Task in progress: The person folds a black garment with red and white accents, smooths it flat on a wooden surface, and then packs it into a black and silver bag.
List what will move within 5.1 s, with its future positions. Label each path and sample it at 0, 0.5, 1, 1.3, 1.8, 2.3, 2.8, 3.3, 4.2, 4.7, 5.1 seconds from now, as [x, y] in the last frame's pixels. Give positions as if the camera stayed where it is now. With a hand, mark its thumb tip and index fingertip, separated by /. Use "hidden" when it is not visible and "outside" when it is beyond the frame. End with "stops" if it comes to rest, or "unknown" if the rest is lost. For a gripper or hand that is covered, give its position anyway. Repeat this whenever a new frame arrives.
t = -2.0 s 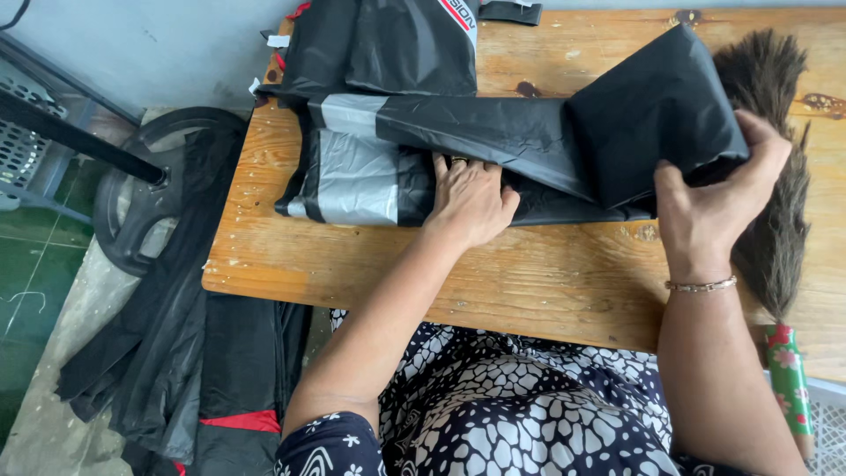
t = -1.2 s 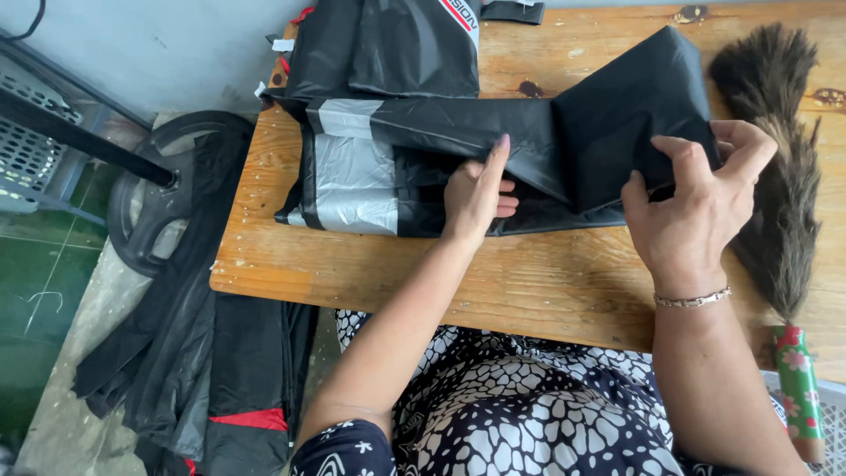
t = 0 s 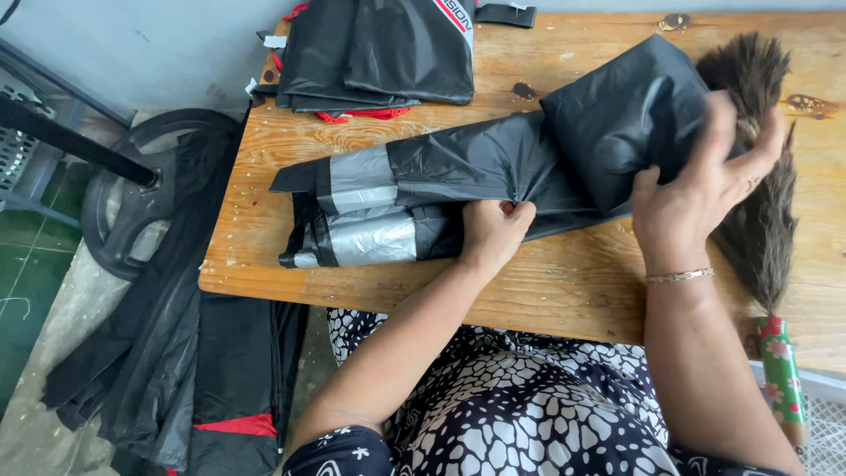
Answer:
black garment with silver stripes: [516, 165] [532, 169] [525, 186] [526, 183] [517, 172] [510, 183] [502, 182] [495, 174] [476, 175] stops
left hand: [521, 209]/[502, 230] [522, 213]/[502, 232] [511, 235]/[500, 255] [511, 230]/[499, 250] [508, 204]/[511, 208] [540, 226]/[524, 219] [526, 246]/[511, 231] [588, 230]/[566, 238] [561, 205]/[584, 151] [563, 204]/[577, 146] [563, 197]/[570, 139]
right hand: [655, 184]/[713, 97] [593, 183]/[608, 103] [635, 175]/[613, 123] [636, 194]/[617, 130] [543, 239]/[560, 167] [571, 223]/[557, 193] [547, 235]/[537, 207] [545, 234]/[544, 201] [574, 209]/[575, 199] [684, 167]/[746, 162] [628, 186]/[680, 136]

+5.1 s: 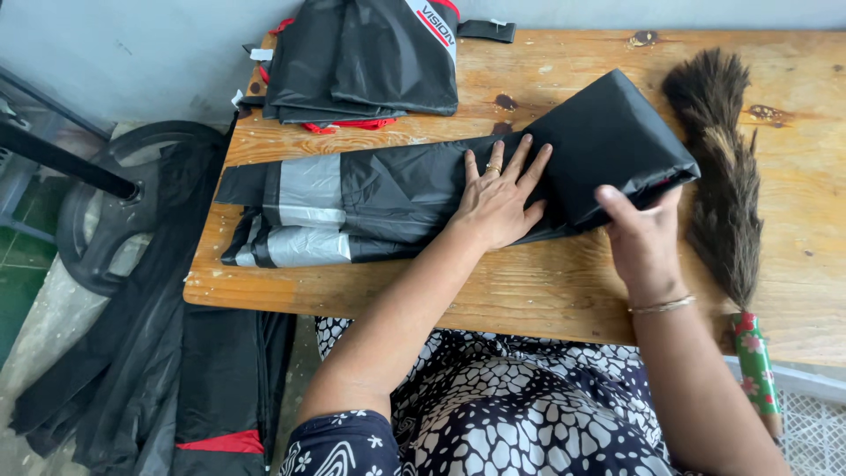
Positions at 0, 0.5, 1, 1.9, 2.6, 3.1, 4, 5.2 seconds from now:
black garment with silver stripes: [460, 182] [466, 183] [448, 194] [418, 186] [417, 204] [450, 201] [455, 203] [440, 211]
left hand: [544, 202]/[548, 146] [552, 212]/[562, 161] [550, 228]/[551, 193] [502, 149]/[460, 119] [483, 192]/[452, 165] [486, 228]/[457, 227] [487, 242]/[469, 261] [499, 291]/[464, 259]
right hand: [604, 189]/[649, 142] [592, 196]/[652, 167] [551, 234]/[543, 185] [519, 269]/[498, 201] [506, 169]/[518, 167] [523, 175]/[551, 185] [497, 176]/[516, 179] [454, 225]/[475, 235]

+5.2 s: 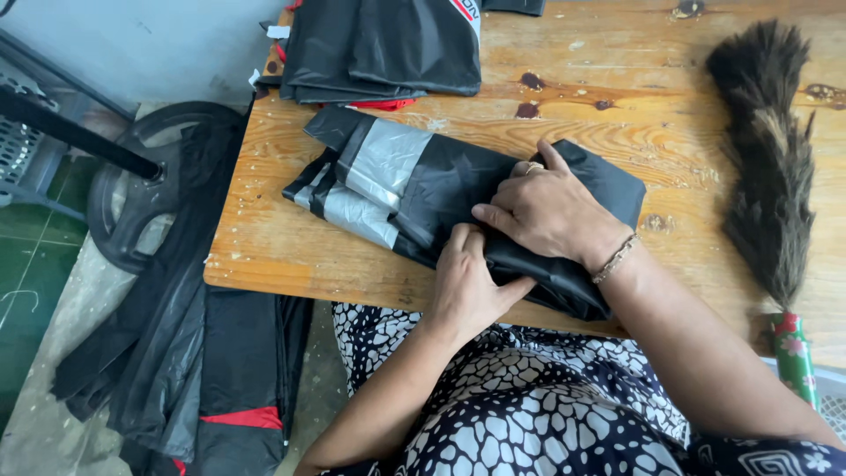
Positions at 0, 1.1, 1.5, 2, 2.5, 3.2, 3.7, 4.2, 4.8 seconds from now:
black garment with silver stripes: [465, 196] [477, 188] [474, 183] [501, 170] [511, 174] [514, 163] [517, 179] [542, 184] [527, 217]
left hand: [525, 281]/[488, 247] [448, 175]/[379, 169] [430, 185]/[418, 173] [449, 204]/[431, 172] [471, 225]/[437, 176] [447, 180]/[443, 184] [425, 149]/[413, 121] [508, 140]/[515, 122] [528, 172]/[508, 141]
right hand: [480, 211]/[502, 222] [486, 212]/[517, 200] [461, 250]/[490, 216] [499, 205]/[517, 211] [481, 226]/[492, 227] [488, 211]/[505, 208] [476, 245]/[486, 242] [476, 239]/[489, 239] [559, 186]/[541, 178]

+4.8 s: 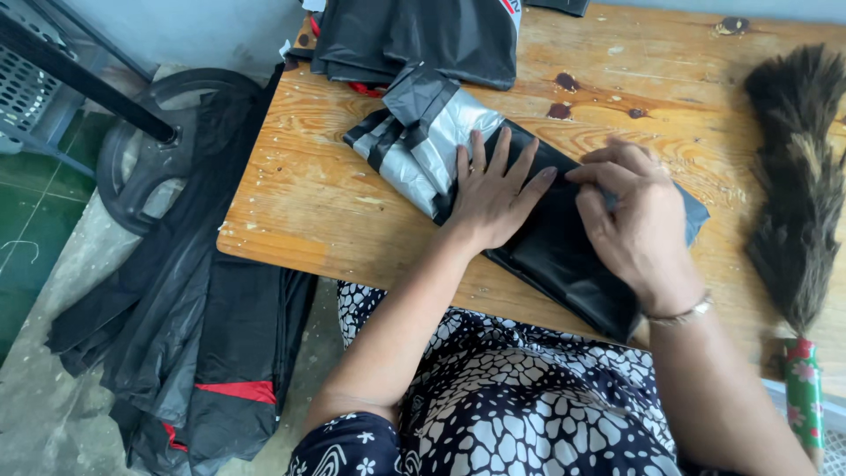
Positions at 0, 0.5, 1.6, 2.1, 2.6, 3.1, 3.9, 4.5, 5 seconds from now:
black garment with silver stripes: [549, 218] [542, 234] [586, 192] [587, 186] [538, 188] [521, 192] [546, 195] [556, 191] [567, 184]
left hand: [555, 173]/[535, 141] [569, 187]/[536, 147] [598, 209]/[558, 169] [570, 218]/[565, 188] [533, 278]/[532, 203] [482, 211]/[413, 177] [498, 187]/[457, 198] [509, 190]/[492, 200] [532, 220]/[521, 188]
right hand: [585, 190]/[568, 180] [546, 200]/[545, 164] [663, 249]/[780, 171] [578, 257]/[696, 202] [550, 263]/[590, 187] [535, 272]/[543, 205] [562, 267]/[568, 214] [581, 260]/[600, 200] [603, 249]/[634, 182]

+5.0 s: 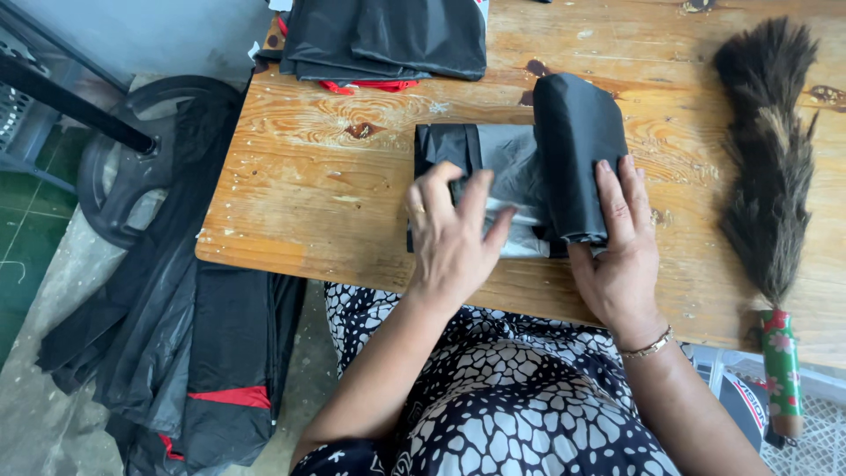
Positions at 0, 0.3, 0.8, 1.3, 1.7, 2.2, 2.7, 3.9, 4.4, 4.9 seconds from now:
left hand: [503, 210]/[489, 178] [513, 203]/[523, 188] [494, 212]/[498, 209] [514, 256]/[506, 258] [495, 266]/[500, 237] [472, 223]/[411, 180] [500, 194]/[408, 177] [467, 161]/[446, 156] [511, 197]/[491, 191] [463, 203]/[455, 168]
right hand: [577, 234]/[599, 166] [583, 234]/[619, 168] [537, 213]/[539, 216] [522, 206]/[536, 217] [530, 214]/[530, 213] [525, 229]/[522, 221] [525, 233]/[522, 236] [528, 244]/[521, 246] [511, 247]/[507, 235] [538, 234]/[581, 180]

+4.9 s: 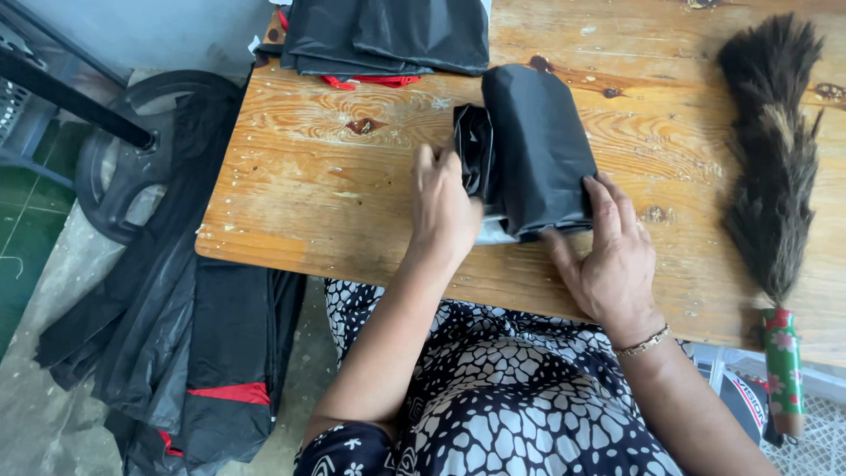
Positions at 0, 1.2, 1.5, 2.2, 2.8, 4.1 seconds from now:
black garment with silver stripes: [529, 156] [519, 144] [515, 147] [504, 149] [506, 152] [554, 165]
left hand: [466, 199]/[459, 164] [438, 203]/[472, 139] [490, 170]/[454, 123] [467, 198]/[466, 190] [471, 145]/[459, 165] [474, 203]/[458, 170]
right hand: [543, 230]/[587, 177] [514, 226]/[554, 150] [528, 225]/[571, 147] [547, 227]/[573, 158] [534, 242]/[554, 176] [647, 218]/[712, 165]

